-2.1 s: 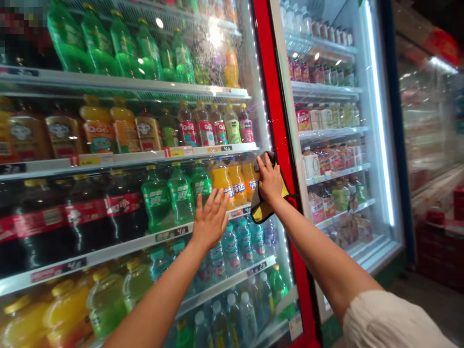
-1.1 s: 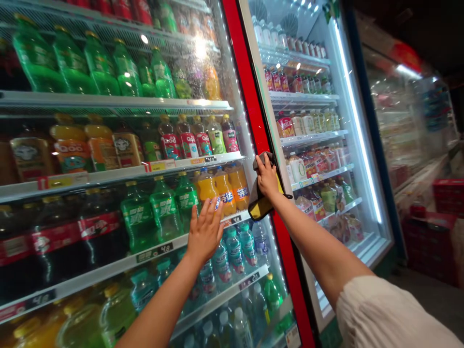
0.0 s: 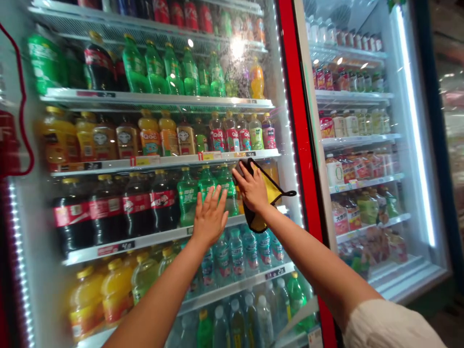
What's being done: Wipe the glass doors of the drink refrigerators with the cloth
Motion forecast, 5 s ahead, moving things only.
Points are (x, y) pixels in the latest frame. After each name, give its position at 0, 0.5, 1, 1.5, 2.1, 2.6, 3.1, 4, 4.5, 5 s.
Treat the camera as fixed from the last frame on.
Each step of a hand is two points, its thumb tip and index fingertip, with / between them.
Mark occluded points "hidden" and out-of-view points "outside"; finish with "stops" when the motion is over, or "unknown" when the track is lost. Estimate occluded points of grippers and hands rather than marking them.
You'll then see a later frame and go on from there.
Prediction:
yellow and gray cleaning cloth: (258, 195) (231, 199) (206, 203) (182, 213) (131, 226) (93, 232) (67, 239) (31, 218) (42, 206) (83, 201)
left hand: (228, 212)/(228, 191) (198, 219)/(194, 196) (166, 231)/(156, 207) (131, 240)/(114, 215) (81, 257)/(64, 231) (36, 278)/(13, 250) (12, 292)/outside outside outside (33, 237)/(19, 209)
right hand: (242, 184)/(233, 170) (214, 188)/(204, 173) (190, 187)/(180, 171) (168, 200)/(155, 184) (100, 219)/(87, 201) (57, 224)/(37, 213) (17, 233)/outside outside outside (42, 190)/(28, 172)

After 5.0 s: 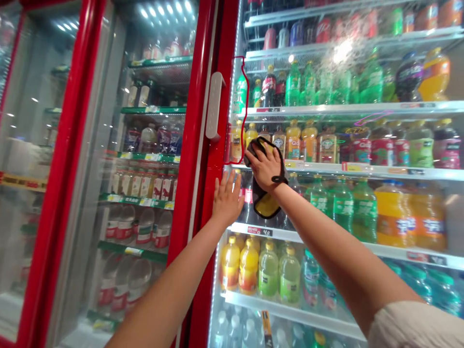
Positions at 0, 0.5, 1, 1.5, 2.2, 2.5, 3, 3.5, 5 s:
yellow and gray cleaning cloth: (267, 178) (291, 176) (319, 183) (346, 184) (407, 190) (417, 214) (460, 223) outside outside
left hand: (242, 195)/(241, 174) (261, 193)/(260, 173) (286, 192)/(286, 170) (307, 194)/(308, 173) (347, 198)/(351, 179) (367, 200)/(377, 177) (406, 201)/(419, 177) (448, 203)/outside outside
right hand: (250, 164)/(245, 152) (277, 159)/(270, 147) (304, 166)/(297, 153) (329, 167)/(320, 151) (391, 165)/(389, 146) (394, 193)/(381, 173) (447, 199)/(442, 175) outside outside

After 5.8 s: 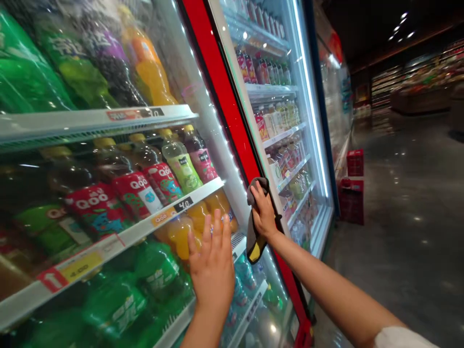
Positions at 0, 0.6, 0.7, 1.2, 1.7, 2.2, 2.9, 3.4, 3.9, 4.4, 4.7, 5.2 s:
yellow and gray cleaning cloth: (258, 220) (248, 183) (254, 192) (257, 193) (251, 202) (243, 212) (211, 210) (166, 246) (84, 323) outside outside hidden
left hand: (230, 243)/(230, 216) (207, 246)/(217, 213) (200, 247)/(212, 213) (202, 239)/(210, 205) (185, 252)/(200, 218) (155, 283)/(174, 228) outside/(102, 293) unknown
right hand: (254, 202)/(250, 182) (244, 176)/(243, 151) (247, 185)/(247, 162) (246, 187)/(247, 163) (239, 207)/(223, 188) (230, 224)/(207, 214) (191, 221)/(176, 189) (144, 262)/(128, 218) outside/(26, 285) outside unknown

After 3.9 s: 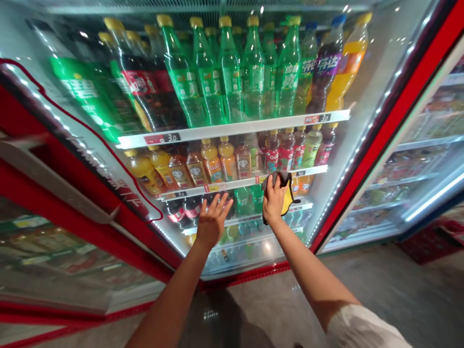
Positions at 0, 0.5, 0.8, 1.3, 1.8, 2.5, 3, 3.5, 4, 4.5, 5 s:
yellow and gray cleaning cloth: (279, 196) (256, 201) (245, 215) (230, 222) (207, 228) (179, 222) (169, 229) (167, 231) (165, 229) (132, 217) (51, 194)
left hand: (222, 218)/(232, 201) (192, 227)/(206, 209) (183, 234)/(199, 215) (170, 240)/(185, 220) (146, 247)/(158, 228) (129, 253)/(142, 231) (122, 260)/(134, 237) (123, 261)/(134, 238) (127, 256)/(134, 233) (113, 261)/(122, 236) (60, 263)/(44, 234)
right hand: (267, 196)/(268, 177) (245, 202)/(244, 182) (234, 219)/(220, 208) (220, 223)/(209, 210) (199, 227)/(189, 213) (164, 223)/(152, 210) (156, 232)/(140, 225) (152, 234)/(133, 229) (152, 229)/(133, 221) (128, 215)/(103, 207) (35, 202)/outside

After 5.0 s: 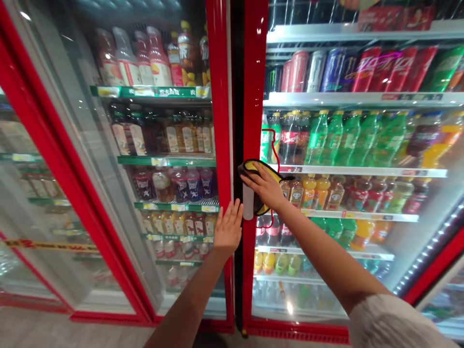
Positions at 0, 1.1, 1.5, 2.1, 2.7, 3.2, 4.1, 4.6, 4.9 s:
yellow and gray cleaning cloth: (262, 183) (270, 233) (263, 221) (258, 187) (266, 198) (267, 230) (269, 204) (272, 197) (270, 210)
left hand: (240, 227)/(243, 205) (242, 251)/(246, 230) (248, 222)/(251, 201) (248, 180)/(254, 165) (251, 200)/(260, 187) (244, 223)/(255, 210) (248, 231)/(259, 215) (249, 223)/(259, 206) (249, 225)/(260, 207)
right hand: (252, 185)/(239, 177) (261, 238)/(250, 236) (260, 221)/(248, 216) (260, 174)/(249, 169) (265, 193)/(256, 186) (265, 230)/(256, 226) (268, 204)/(260, 196) (269, 193)/(259, 188) (265, 220)/(259, 207)

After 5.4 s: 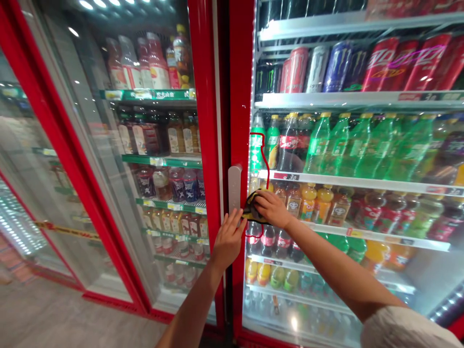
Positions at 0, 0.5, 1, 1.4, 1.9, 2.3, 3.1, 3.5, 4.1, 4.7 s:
yellow and gray cleaning cloth: (257, 206) (256, 208) (260, 214) (287, 215) (302, 225) (332, 211) (331, 218) (336, 231) (349, 228) (387, 224)
left hand: (235, 232)/(249, 217) (235, 228)/(248, 213) (240, 223)/(250, 206) (251, 224)/(263, 209) (266, 224)/(273, 206) (279, 227)/(287, 208) (306, 231)/(313, 211) (316, 237)/(326, 219) (320, 247)/(333, 231) (345, 248)/(357, 230)
right hand: (256, 206)/(252, 205) (256, 219)/(249, 213) (252, 223)/(248, 219) (281, 219)/(276, 216) (298, 229)/(290, 223) (320, 218)/(316, 208) (329, 228)/(319, 222) (335, 240)/(323, 234) (347, 241)/(337, 226) (382, 234)/(372, 221)

